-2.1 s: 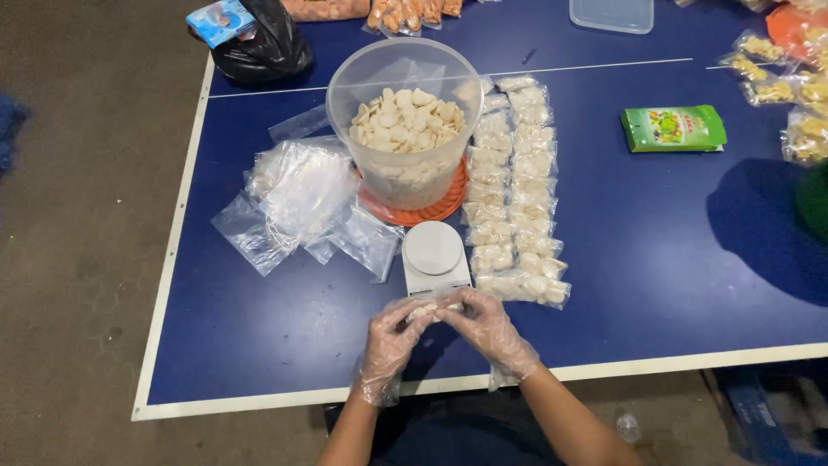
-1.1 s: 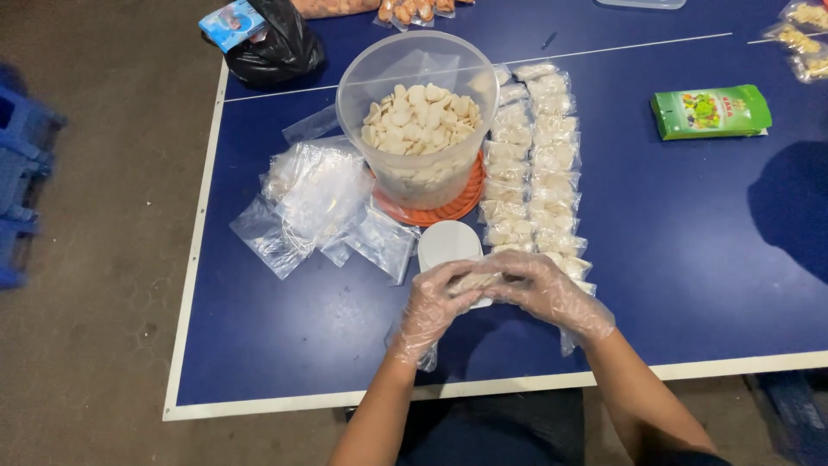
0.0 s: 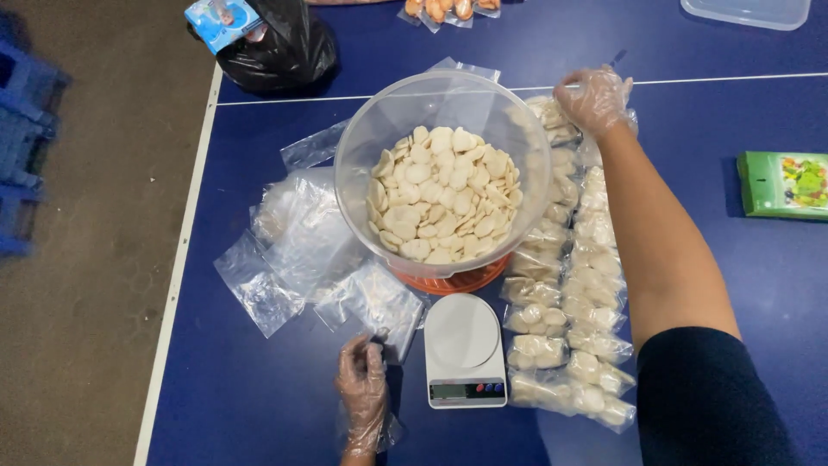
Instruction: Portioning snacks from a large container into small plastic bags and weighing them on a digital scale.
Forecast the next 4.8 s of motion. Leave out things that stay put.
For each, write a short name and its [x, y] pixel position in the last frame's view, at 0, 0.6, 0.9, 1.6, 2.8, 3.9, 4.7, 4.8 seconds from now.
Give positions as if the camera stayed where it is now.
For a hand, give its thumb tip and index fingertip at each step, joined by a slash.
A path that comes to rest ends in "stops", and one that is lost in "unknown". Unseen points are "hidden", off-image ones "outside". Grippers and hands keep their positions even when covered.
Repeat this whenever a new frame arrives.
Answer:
clear plastic bag: [386, 306] [386, 306] [386, 306] [368, 312] [476, 444] outside outside outside
left hand: [373, 349]/[369, 338] [370, 347]/[371, 338] [352, 345]/[354, 336] [343, 319]/[339, 320] outside outside [449, 413]/[460, 416] [445, 432]/[477, 423]
right hand: [558, 91]/[560, 89] [547, 98]/[558, 103] [643, 125]/[642, 117] [716, 327]/[700, 315] [472, 447]/[496, 411] outside/[480, 465] [482, 460]/outside outside

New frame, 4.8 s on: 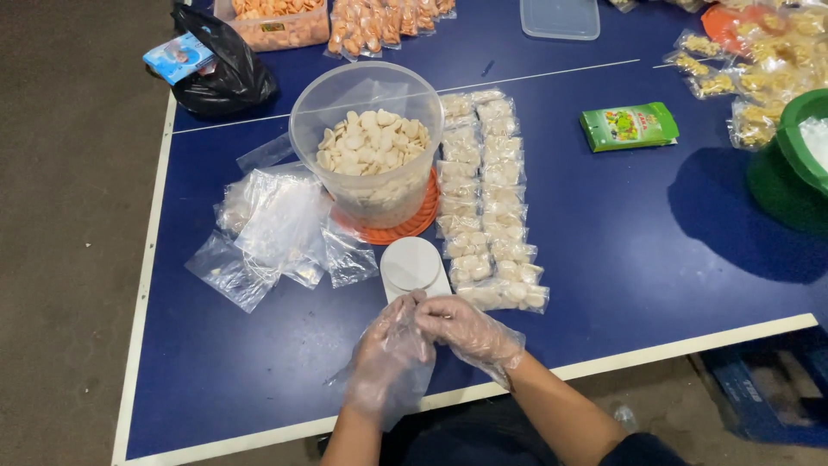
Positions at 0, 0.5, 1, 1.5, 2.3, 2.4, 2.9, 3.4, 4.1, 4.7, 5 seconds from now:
clear plastic bag: [401, 356] [411, 365] [435, 270] [439, 262] [401, 357] [403, 360] [382, 338] [374, 331] [385, 286] [348, 275] [337, 274]
left hand: [400, 306]/[424, 297] [428, 313]/[450, 315] [441, 309]/[441, 248] [424, 310]/[444, 258] [434, 279]/[447, 276] [438, 281]/[459, 279] [465, 256]/[474, 243] [428, 299]/[431, 285] [405, 298]/[377, 262] [364, 276]/[332, 265] [350, 271]/[325, 263]
right hand: [412, 321]/[424, 341] [413, 368]/[408, 380] [472, 270]/[434, 265] [471, 247]/[446, 243] [444, 312]/[438, 327] [441, 312]/[432, 331] [432, 333]/[416, 329] [428, 318]/[400, 320] [394, 297]/[381, 288] [367, 144]/[355, 145] [385, 164]/[371, 144]

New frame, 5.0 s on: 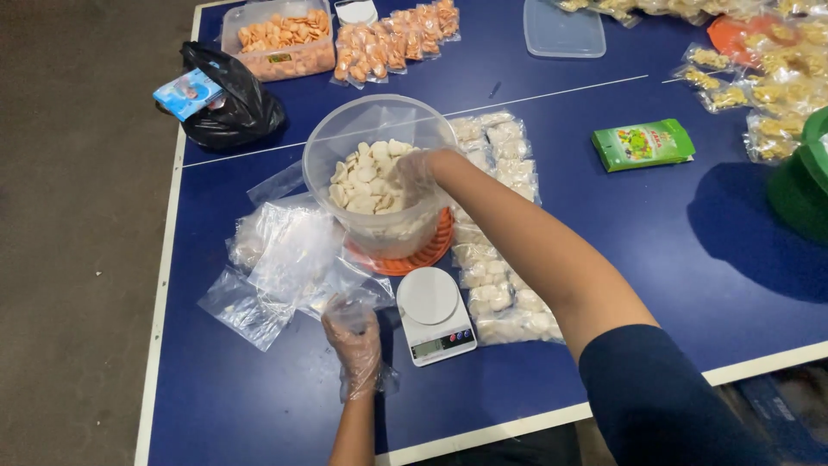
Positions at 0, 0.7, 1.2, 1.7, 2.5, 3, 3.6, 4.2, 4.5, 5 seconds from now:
clear plastic bag: [353, 311] [362, 305] [366, 302] [366, 302] [365, 307] [364, 307] [358, 306] [362, 304] stops
left hand: [366, 306]/[341, 299] [374, 306]/[346, 292] [376, 306]/[349, 293] [377, 305]/[350, 292] [374, 310]/[348, 294] [376, 314]/[349, 294] [375, 310]/[350, 295] [378, 321]/[348, 298] [378, 318]/[347, 297] [375, 312]/[350, 293]
right hand: [401, 199]/[385, 179] [400, 199]/[402, 188] [390, 215]/[396, 192] [396, 187]/[390, 186] [364, 302]/[361, 297] [363, 303]/[342, 293] [356, 293]/[345, 284] [379, 299]/[380, 303] [327, 255]/[329, 259] [387, 191]/[364, 197]

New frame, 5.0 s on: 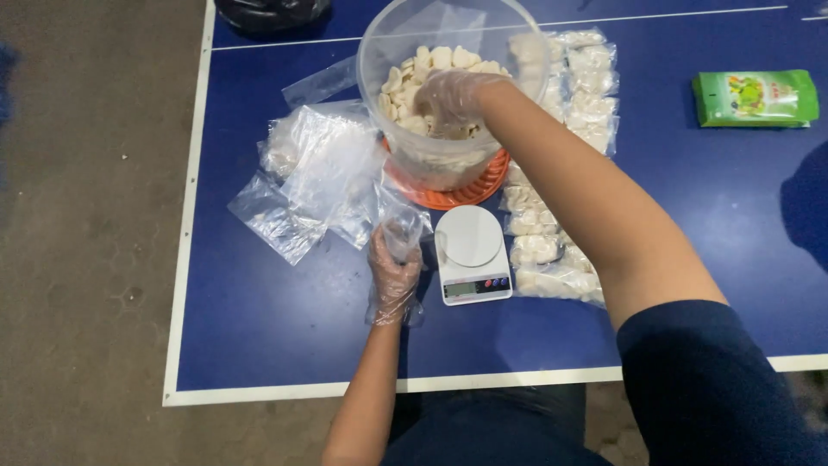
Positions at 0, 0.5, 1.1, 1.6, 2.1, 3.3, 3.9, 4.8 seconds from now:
handful of white crackers: hidden hidden hidden hidden hidden [437, 77] [399, 241] [399, 243]
right hand: [449, 112]/[419, 116] [431, 136]/[437, 132] [415, 119]/[448, 114] [419, 116]/[424, 100] [429, 139]/[412, 102] [438, 79]/[428, 71] [394, 209]/[380, 194] [437, 141]/[432, 128]

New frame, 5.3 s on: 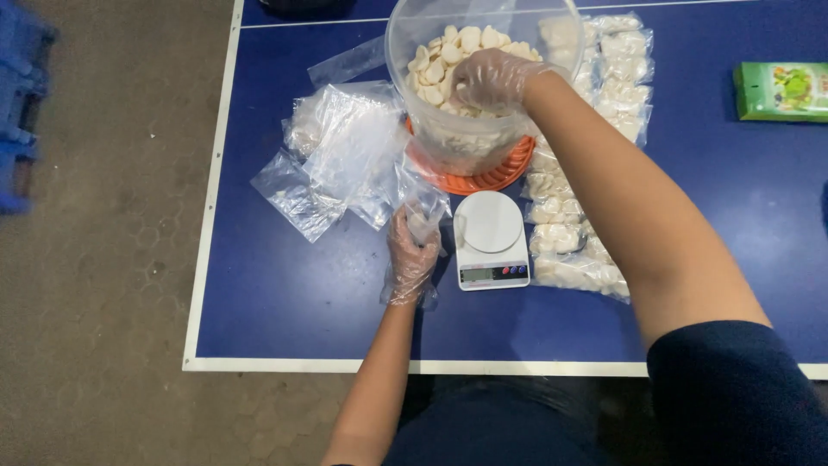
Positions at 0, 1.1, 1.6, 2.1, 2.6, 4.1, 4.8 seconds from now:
handful of white crackers: [461, 88] [429, 163] [423, 186] [417, 203] hidden hidden hidden
handful of white crackers: hidden hidden hidden hidden hidden [463, 80] [501, 64]
right hand: [456, 96]/[456, 102] [426, 176]/[433, 172] [433, 191]/[413, 171] [437, 207]/[405, 185] [462, 72]/[445, 68] [469, 89]/[451, 80] [469, 82]/[472, 66]

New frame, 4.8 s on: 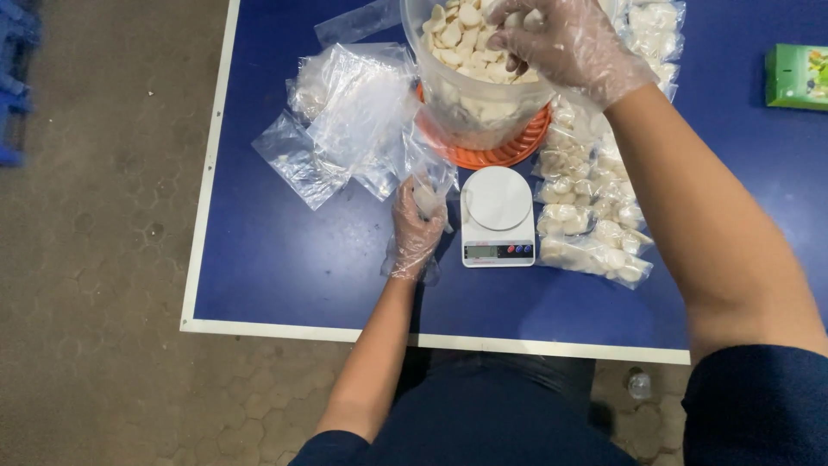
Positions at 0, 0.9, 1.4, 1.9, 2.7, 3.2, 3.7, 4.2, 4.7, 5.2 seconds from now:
handful of white crackers: [528, 21] [437, 148] [440, 152] hidden hidden hidden hidden hidden hidden hidden
right hand: [491, 40]/[495, 23] [416, 153]/[394, 141] [426, 160]/[397, 135] [458, 22]/outside [498, 78]/[481, 65] [483, 30]/[470, 45] outside [425, 170]/[418, 157] [423, 166]/[410, 146] [441, 174]/[411, 155]

